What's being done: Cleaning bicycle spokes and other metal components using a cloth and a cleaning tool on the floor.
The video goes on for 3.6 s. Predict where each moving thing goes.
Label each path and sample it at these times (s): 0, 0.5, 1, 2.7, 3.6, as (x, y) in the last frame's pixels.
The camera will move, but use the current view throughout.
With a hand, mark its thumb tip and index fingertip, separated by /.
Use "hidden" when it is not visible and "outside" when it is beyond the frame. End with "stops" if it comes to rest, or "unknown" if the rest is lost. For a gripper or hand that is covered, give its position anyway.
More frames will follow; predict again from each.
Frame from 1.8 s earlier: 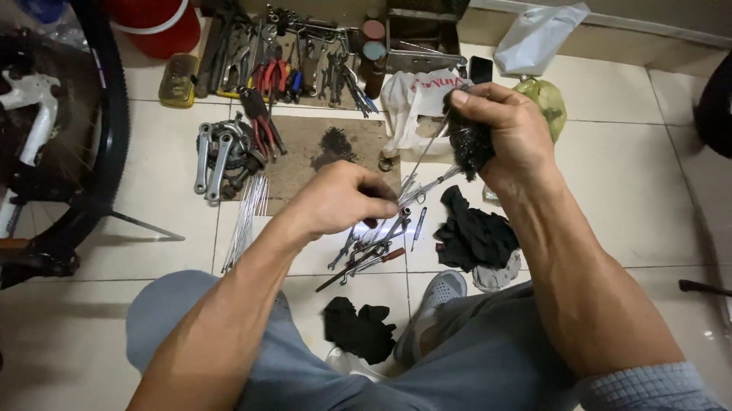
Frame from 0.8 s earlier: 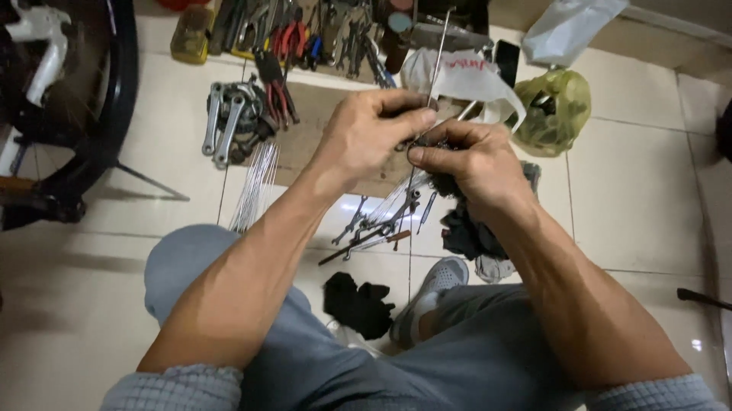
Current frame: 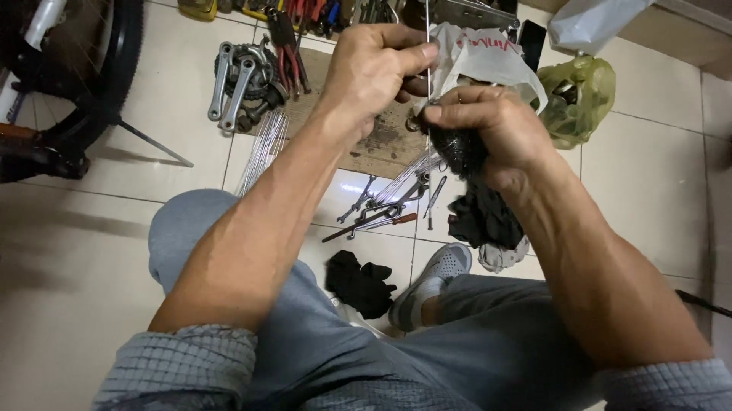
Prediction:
metal bicycle spoke: (429, 91) (409, 86) (409, 88) (396, 73) (417, 81)
dark steel wool scrubber: (457, 148) (448, 217) (445, 192) (434, 201) (443, 185)
left hand: (435, 54)/(438, 48) (408, 28)/(417, 27) (417, 39)/(415, 34) (403, 27)/outside (423, 60)/(426, 56)
right hand: (427, 121)/(434, 114) (412, 199)/(416, 191) (409, 170)/(412, 163) (403, 189)/(402, 194) (418, 157)/(420, 167)

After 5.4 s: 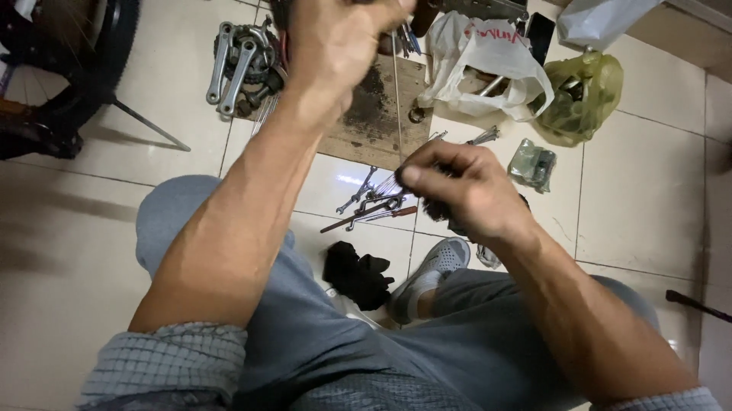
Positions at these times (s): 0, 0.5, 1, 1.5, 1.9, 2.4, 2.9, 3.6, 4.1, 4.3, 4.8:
metal bicycle spoke: (396, 69) (389, 61) (394, 63) (388, 65) (384, 49) (392, 48) (410, 12) (428, 10) (415, 15) (419, 12) outside
dark steel wool scrubber: (437, 200) (441, 191) (438, 191) (450, 171) (442, 188) (444, 180) (487, 145) (498, 157) (492, 132) (499, 156) (516, 137)
left hand: (414, 5)/outside (363, 18)/(344, 3) (377, 8)/(362, 10) outside (348, 9)/outside outside (428, 16)/(417, 11) (447, 20)/(450, 2) (442, 28)/(425, 30) (444, 30)/(447, 12) outside
right hand: (403, 176)/(400, 181) (424, 161)/(414, 156) (405, 179)/(404, 181) (440, 137)/(444, 137) (431, 156)/(416, 151) (407, 163)/(409, 168) (478, 111)/(472, 104) (485, 112)/(484, 114) (455, 121)/(476, 114) (481, 110)/(485, 113) (519, 89)/(511, 84)

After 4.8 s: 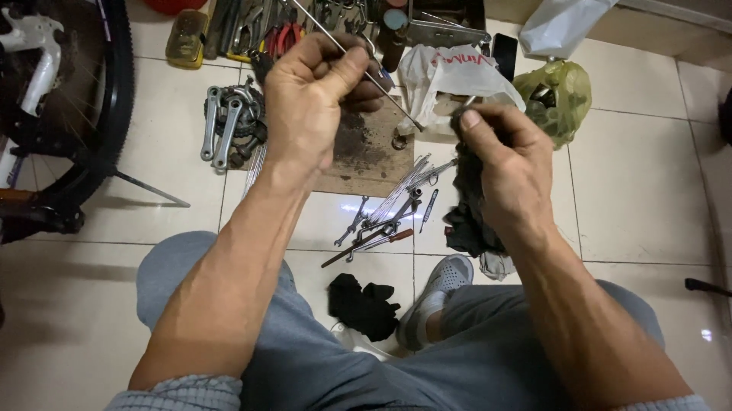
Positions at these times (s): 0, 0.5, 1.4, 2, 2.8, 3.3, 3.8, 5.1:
metal bicycle spoke: (352, 59) (365, 70) (371, 69) (368, 69) (370, 92) (389, 147) (372, 110) (390, 121)
dark steel wool scrubber: (467, 162) (448, 183) (446, 151) (444, 163) (409, 237) (407, 246) (415, 266) (415, 266)
black cleaning cloth: (363, 306) (363, 306) (363, 306) (363, 306) (363, 306) (363, 306) (354, 304) (376, 247)
left hand: (361, 57)/(361, 45) (381, 74)/(386, 62) (389, 85)/(396, 75) (386, 82)/(394, 70) (376, 82)/(381, 74) (400, 133)/(402, 126) (385, 113)/(387, 101) (407, 117)/(408, 106)
right hand: (463, 119)/(457, 115) (423, 144)/(424, 150) (412, 143)/(421, 136) (411, 134)/(408, 136) (396, 248)/(400, 235) (398, 246)/(414, 239) (361, 310)/(359, 300) (428, 243)/(419, 225)

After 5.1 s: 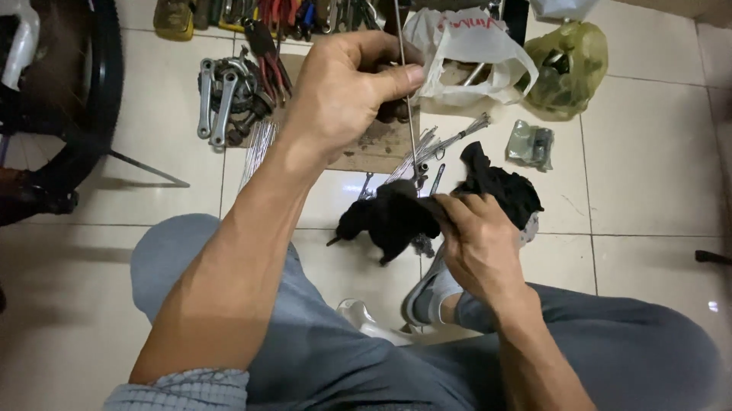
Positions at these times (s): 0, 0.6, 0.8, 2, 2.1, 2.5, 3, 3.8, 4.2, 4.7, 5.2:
metal bicycle spoke: (405, 80) (438, 94) (434, 93) (411, 80) (413, 77) (392, 62) (423, 119) (381, 77) (413, 116) (385, 82) (459, 66)
black cleaning cloth: (391, 219) (427, 204) (412, 211) (427, 210) (430, 203) (436, 185) (455, 200) (420, 217) (420, 169) (410, 226) (439, 125)
left hand: (424, 75)/(425, 63) (454, 121)/(450, 116) (457, 118)/(451, 114) (424, 75)/(421, 54) (429, 89)/(430, 71) (406, 67)/(406, 50) (418, 90)/(423, 85) (382, 44)/(382, 29) (408, 73)/(414, 60) (380, 34)/(385, 15) (441, 103)/(414, 108)
right hand: (442, 217)/(433, 198) (487, 190)/(443, 171) (449, 198)/(456, 191) (444, 178)/(444, 176) (445, 164)/(442, 163) (454, 168)/(446, 186) (431, 144)/(439, 141) (420, 187)/(433, 185) (417, 124)/(437, 122) (416, 191)/(427, 183) (447, 94)/(458, 81)

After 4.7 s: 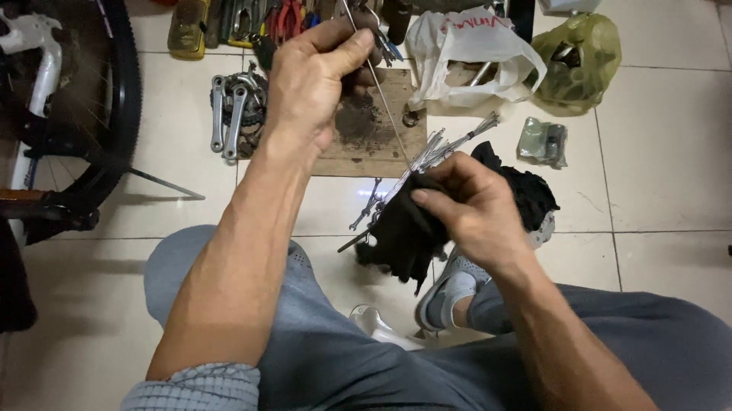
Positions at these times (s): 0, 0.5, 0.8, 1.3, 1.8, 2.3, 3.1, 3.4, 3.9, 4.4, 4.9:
metal bicycle spoke: (379, 89) (454, 68) (453, 75) (463, 137) (434, 159) (447, 170) (313, 211) (274, 182) (281, 178) hidden hidden
black cleaning cloth: (403, 232) (426, 133) (399, 136) (452, 124) (434, 143) (435, 175) (392, 227) (382, 244) (357, 275) (359, 262) (367, 267)
left hand: (371, 43)/(375, 24) (434, 107)/(409, 113) (427, 184)/(425, 174) (413, 230)/(422, 222) (394, 212)/(390, 200) (402, 234)/(404, 226) (331, 235)/(331, 234) (270, 227)/(272, 226) (265, 213)/(269, 214) (277, 201)/(274, 203) (382, 196)/(379, 197)
right hand: (416, 196)/(427, 187) (443, 98)/(455, 83) (439, 110)/(454, 97) (506, 49)/(520, 43) (478, 105)/(499, 91) (496, 104)/(518, 88) (403, 222)/(410, 209) (366, 274)/(368, 267) (369, 268)/(372, 261) (382, 263)/(383, 252) (386, 260)/(393, 252)

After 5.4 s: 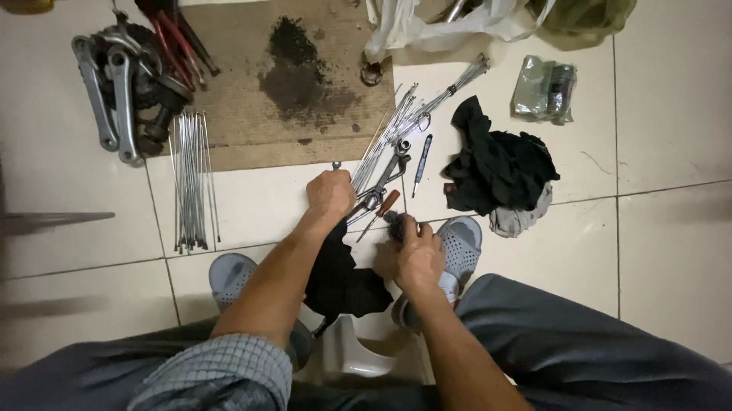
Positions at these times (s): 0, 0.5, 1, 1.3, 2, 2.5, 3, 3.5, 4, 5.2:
dark steel wool scrubber: (398, 226) (401, 222) (438, 121) (436, 120) (412, 195) (430, 198) (420, 212) (426, 212) (483, 167) (445, 174)
metal bicycle spoke: (372, 143) (383, 118) (395, 15) (377, 29) (455, 79) (480, 104) (451, 70) (486, 66) (525, 139) (429, 194)
left hand: (344, 189)/(346, 191) (369, 191)/(365, 186) (361, 214)/(355, 189) (351, 331)/(351, 258) (365, 334)/(373, 259) (364, 320)/(377, 257) (386, 293)/(390, 260) (378, 288)/(382, 259) (372, 319)/(380, 283) (329, 345)/(348, 323)
right hand: (401, 252)/(407, 220) (397, 229)/(402, 208) (487, 99)/(479, 76) (428, 104)/(470, 23) (368, 191)/(466, 72) (363, 179)/(432, 134) (345, 209)/(409, 136) (456, 197)/(421, 122) (568, 78)/(587, 6) (520, 115)/(501, 49)

